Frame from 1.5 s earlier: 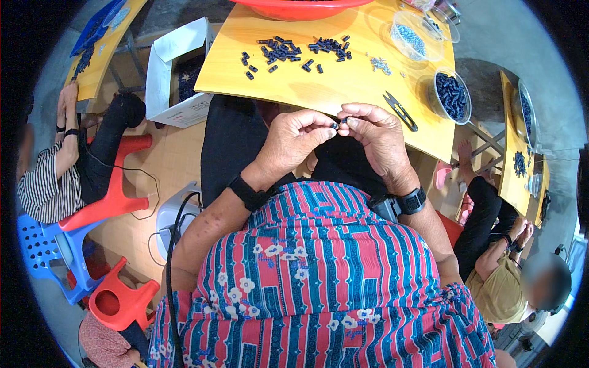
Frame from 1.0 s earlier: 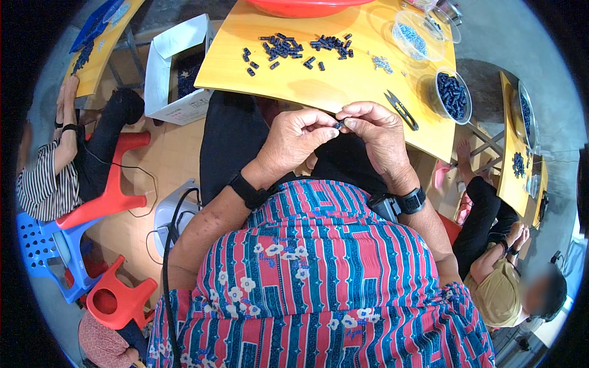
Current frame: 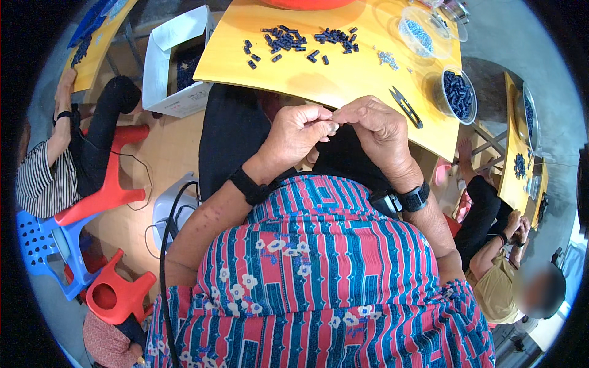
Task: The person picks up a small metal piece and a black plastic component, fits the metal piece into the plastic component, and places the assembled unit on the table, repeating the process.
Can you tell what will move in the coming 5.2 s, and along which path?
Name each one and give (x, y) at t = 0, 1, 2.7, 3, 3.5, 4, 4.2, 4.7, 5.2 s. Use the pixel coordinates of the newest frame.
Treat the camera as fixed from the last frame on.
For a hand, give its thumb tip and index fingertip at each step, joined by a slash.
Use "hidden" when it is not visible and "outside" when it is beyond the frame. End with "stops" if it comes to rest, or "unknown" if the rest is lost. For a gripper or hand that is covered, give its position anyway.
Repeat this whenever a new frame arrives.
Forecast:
black plastic component: (333, 125) (335, 111) hidden hidden hidden (328, 107) (340, 103) hidden hidden
left hand: (334, 125)/(337, 124) (331, 115)/(335, 116) (346, 118)/(342, 108) (344, 129)/(342, 116) (339, 121)/(335, 105) (327, 115)/(327, 109) (327, 115)/(327, 109) (323, 114)/(324, 109) (327, 128)/(329, 124)
right hand: (349, 122)/(339, 121) (342, 110)/(338, 102) (302, 116)/(302, 72) (296, 133)/(299, 86) (299, 114)/(302, 84) (333, 110)/(336, 104) (352, 102)/(352, 98) (463, 84)/(464, 83) (364, 82)/(365, 71)

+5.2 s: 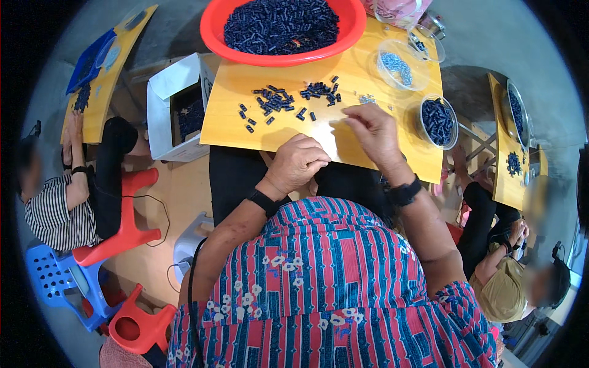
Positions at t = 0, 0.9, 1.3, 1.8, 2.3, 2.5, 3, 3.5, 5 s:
black plastic component: (313, 116) (329, 127) (327, 134) (325, 133) (323, 131) (324, 131) (323, 136) (325, 140) (325, 141)
left hand: (324, 162)/(325, 159) (324, 151)/(321, 143) (322, 141)/(319, 130) (325, 137)/(319, 133) (320, 135)/(315, 133) (320, 135)/(315, 133) (322, 142)/(319, 138) (323, 147)/(320, 143) (323, 147)/(321, 142)
right hand: (349, 120)/(348, 110) (330, 129)/(332, 124) (328, 137)/(330, 130) (333, 137)/(331, 132) (330, 137)/(327, 128) (330, 136)/(327, 129) (329, 140)/(328, 134) (372, 112)/(369, 113) (363, 117)/(360, 112)

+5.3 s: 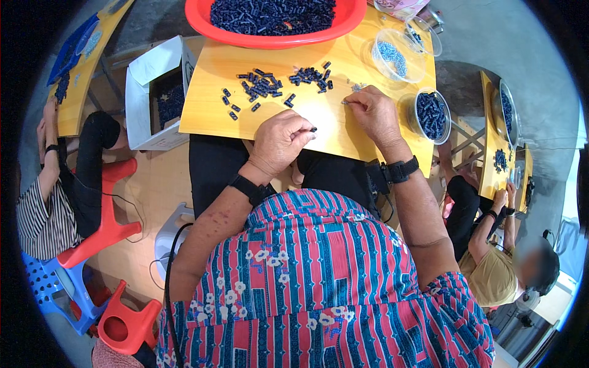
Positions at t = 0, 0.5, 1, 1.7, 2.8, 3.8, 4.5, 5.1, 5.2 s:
small metal piece: hidden hidden hidden (342, 104) (350, 97) (338, 103) (337, 115) (326, 117) (324, 119)
right hand: (353, 106)/(349, 101) (351, 106)/(348, 102) (349, 107)/(347, 103) (347, 108)/(347, 104) (350, 106)/(351, 104) (344, 107)/(340, 99) (336, 118)/(333, 112) (330, 117)/(325, 111) (328, 120)/(322, 115)

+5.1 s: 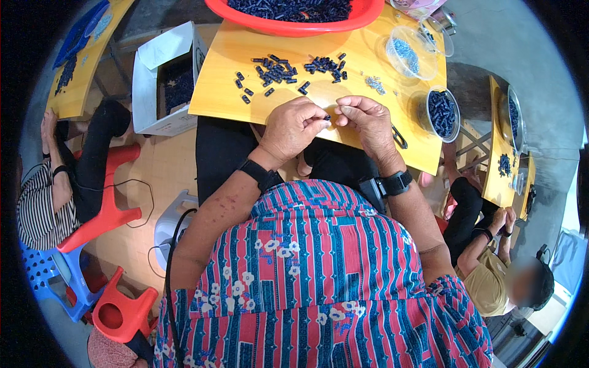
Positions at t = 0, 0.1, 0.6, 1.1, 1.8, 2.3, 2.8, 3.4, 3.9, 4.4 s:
right hand: (343, 107)/(337, 101) (340, 110)/(334, 105) (335, 113)/(328, 109) (335, 113)/(328, 112) (336, 116)/(330, 110) (338, 115)/(332, 112) (335, 125)/(330, 118) (354, 119)/(356, 113) (343, 86)/(342, 86) (335, 107)/(339, 103)

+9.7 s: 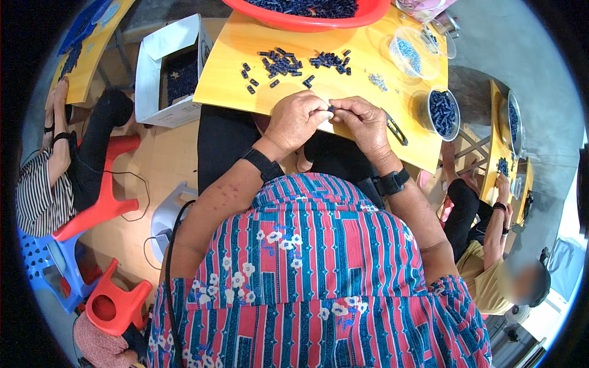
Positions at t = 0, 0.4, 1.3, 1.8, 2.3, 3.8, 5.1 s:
left hand: (326, 114)/(324, 112) (325, 116)/(322, 114) (325, 120)/(323, 117) (322, 126)/(320, 111) (321, 139)/(320, 117) (329, 119)/(328, 123) (321, 121)/(321, 120)
right hand: (338, 113)/(332, 104) (337, 116)/(331, 108) (338, 120)/(334, 107) (291, 111)/(287, 82) (279, 131)/(277, 91) (331, 128)/(330, 108) (450, 125)/(456, 115)

